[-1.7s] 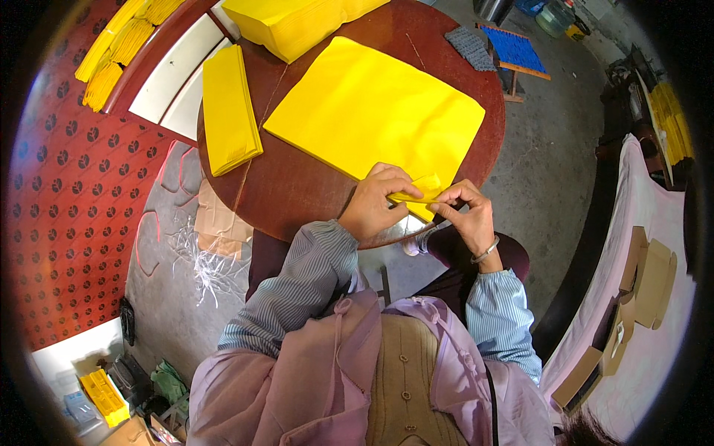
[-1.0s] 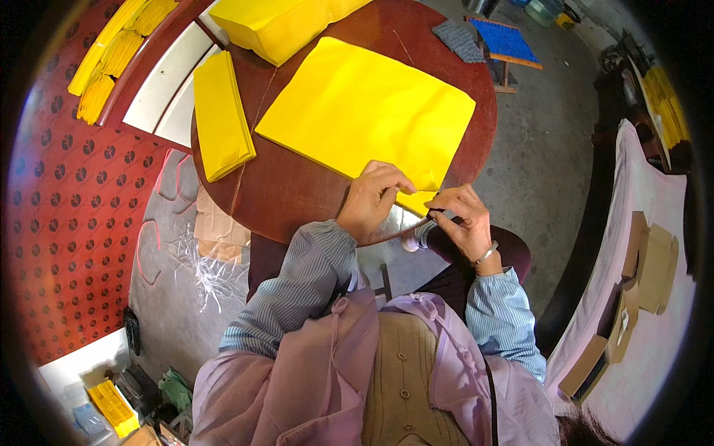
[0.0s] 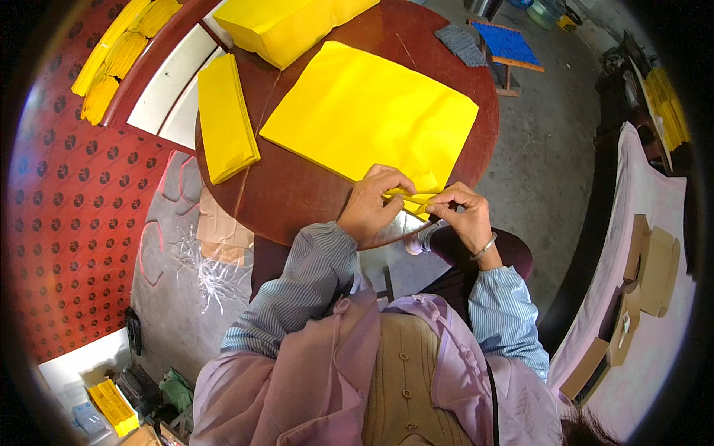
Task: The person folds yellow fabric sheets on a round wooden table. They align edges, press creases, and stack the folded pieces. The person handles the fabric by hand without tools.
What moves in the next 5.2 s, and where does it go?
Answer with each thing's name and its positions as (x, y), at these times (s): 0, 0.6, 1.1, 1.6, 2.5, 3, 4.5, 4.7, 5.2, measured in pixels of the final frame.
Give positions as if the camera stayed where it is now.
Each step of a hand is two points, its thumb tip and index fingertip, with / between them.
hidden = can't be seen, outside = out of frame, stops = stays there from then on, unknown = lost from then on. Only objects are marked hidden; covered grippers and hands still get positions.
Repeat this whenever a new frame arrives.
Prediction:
yellow fabric sheets: (371, 120) (372, 121) (372, 122) (372, 121) (368, 116) (381, 120) (380, 128) stops
left hand: (402, 201)/(407, 192) (404, 193)/(402, 185) (400, 190)/(405, 185) (400, 192)/(408, 192) (411, 204)/(410, 182) (321, 124)/(298, 91) (303, 137)/(302, 113) (307, 131)/(299, 112) (307, 134)/(296, 108)
right hand: (430, 209)/(433, 203) (434, 213)/(435, 203) (433, 219)/(432, 207) (432, 212)/(436, 205) (426, 205)/(428, 184) (426, 204)/(419, 185) (465, 159)/(467, 159) (465, 159)/(472, 160) (464, 156)/(472, 164)

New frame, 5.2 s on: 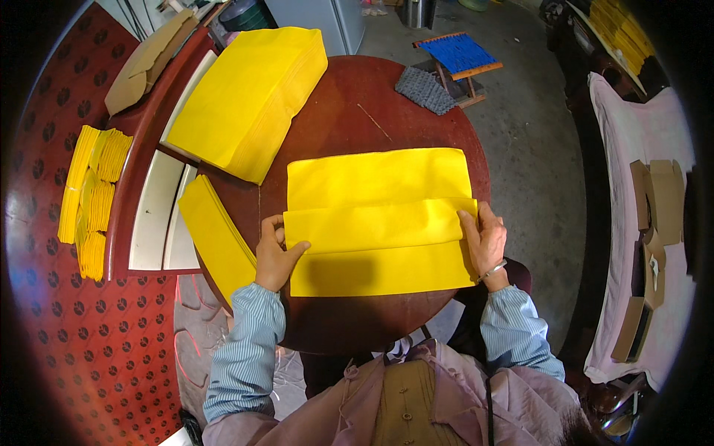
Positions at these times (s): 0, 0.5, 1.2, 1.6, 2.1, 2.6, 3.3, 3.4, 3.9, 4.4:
yellow fabric sheets: (379, 219) (379, 220) (379, 220) (378, 220) (382, 213) (385, 203) (377, 207) (375, 205) (379, 189) (384, 245)
left hand: (307, 243)/(287, 219) (308, 249)/(285, 222) (305, 243)/(286, 227) (302, 242)/(282, 224) (333, 237)/(329, 210) (372, 228)/(346, 197) (326, 240)/(293, 224) (332, 243)/(324, 232) (371, 209)/(356, 191) (362, 222)/(384, 197)
right hand: (462, 214)/(471, 217) (460, 227)/(471, 209) (463, 222)/(474, 207) (463, 221)/(474, 203) (460, 215)/(471, 192) (371, 222)/(371, 192) (441, 219)/(446, 189) (438, 219)/(444, 189) (442, 210)/(450, 172) (460, 203)/(454, 184)

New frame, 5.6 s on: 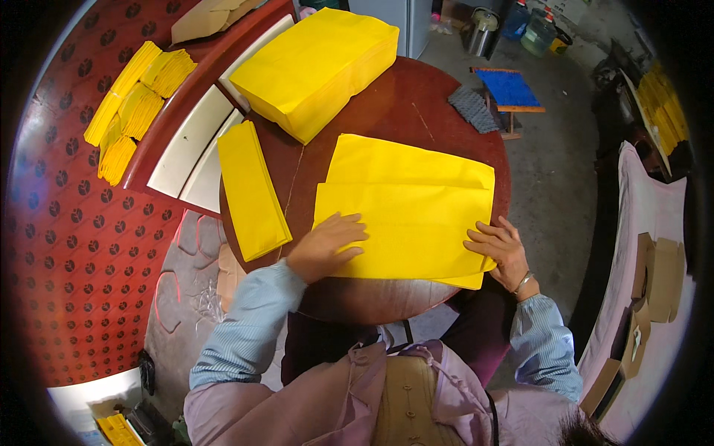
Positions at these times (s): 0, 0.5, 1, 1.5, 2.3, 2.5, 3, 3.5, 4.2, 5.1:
yellow fabric sheets: (404, 231) (402, 216) stops
left hand: (356, 252)/(365, 236) (327, 238)/(323, 212) (328, 228)/(312, 206) (326, 224)/(300, 202) (323, 224)/(295, 203) (324, 224)/(296, 203) (344, 219)/(347, 201) (390, 212)/(360, 180) (386, 210)/(367, 178) (366, 221)/(363, 220)
right hand: (475, 257)/(468, 243) (485, 233)/(482, 223) (487, 222)/(486, 221) (486, 219)/(489, 219) (482, 217)/(489, 204) (481, 217)/(489, 204) (482, 214)/(482, 204) (459, 212)/(461, 188) (414, 226)/(407, 202) (420, 234)/(422, 228)

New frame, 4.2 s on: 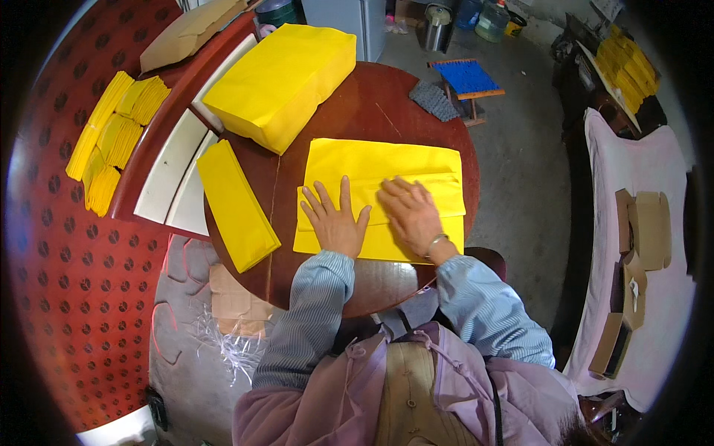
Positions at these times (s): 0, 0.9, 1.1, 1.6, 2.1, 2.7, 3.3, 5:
left hand: (365, 206)/(342, 179) (347, 218)/(344, 217) (345, 222)/(342, 220) (339, 231)/(332, 232) (330, 226)/(328, 219) (338, 231)/(346, 223) (325, 231)/(323, 227) (340, 231)/(338, 214)
right hand: (392, 216)/(382, 194) (399, 222)/(400, 216) (405, 219)/(409, 216) (383, 226)/(384, 219) (438, 215)/(441, 212) (370, 231)/(363, 218) (397, 228)/(396, 220) (449, 227)/(452, 218)

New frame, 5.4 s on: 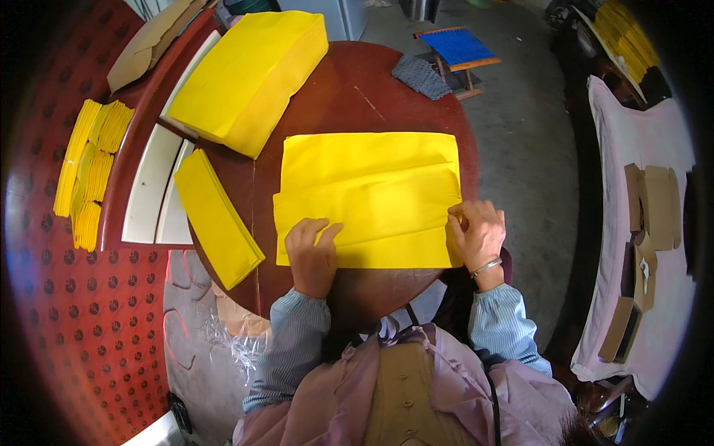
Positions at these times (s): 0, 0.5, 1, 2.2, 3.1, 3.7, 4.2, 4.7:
yellow fabric sheets: (367, 209) (364, 208) (363, 209) (369, 200) (368, 201) (372, 211) (344, 262) (260, 213)
left hand: (330, 238)/(336, 225) (318, 249)/(320, 239) (298, 254)/(296, 252) (368, 210)/(348, 175) (334, 210)/(297, 185) (352, 244)/(364, 235) (325, 272)/(325, 245) (248, 226)/(247, 203)
right hand: (455, 217)/(458, 212) (384, 232)/(382, 223) (389, 229)/(383, 216) (345, 215)/(350, 177) (418, 181)/(422, 150) (431, 184)/(428, 178) (429, 291)/(417, 277) (349, 261)/(338, 243)

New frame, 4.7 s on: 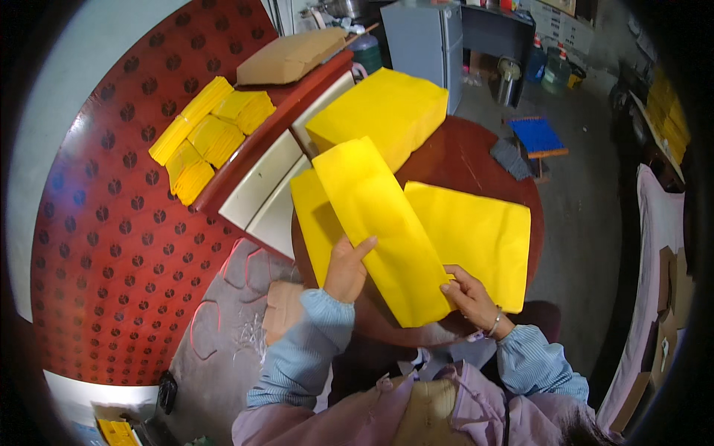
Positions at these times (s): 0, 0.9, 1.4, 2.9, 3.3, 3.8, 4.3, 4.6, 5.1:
yellow fabric sheets: (382, 231) (357, 129) stops
left hand: (372, 237)/(372, 220) (367, 228)/(368, 220) (420, 292)/(423, 285) (445, 265)/(448, 264) (473, 302)/(483, 296) (482, 299)/(482, 292) stops
right hand: (442, 286)/(434, 272) (514, 175)/(515, 169) (518, 176)/(523, 165) (507, 307)/(509, 297) (504, 307)/(501, 300) (501, 303)/(503, 294) stops

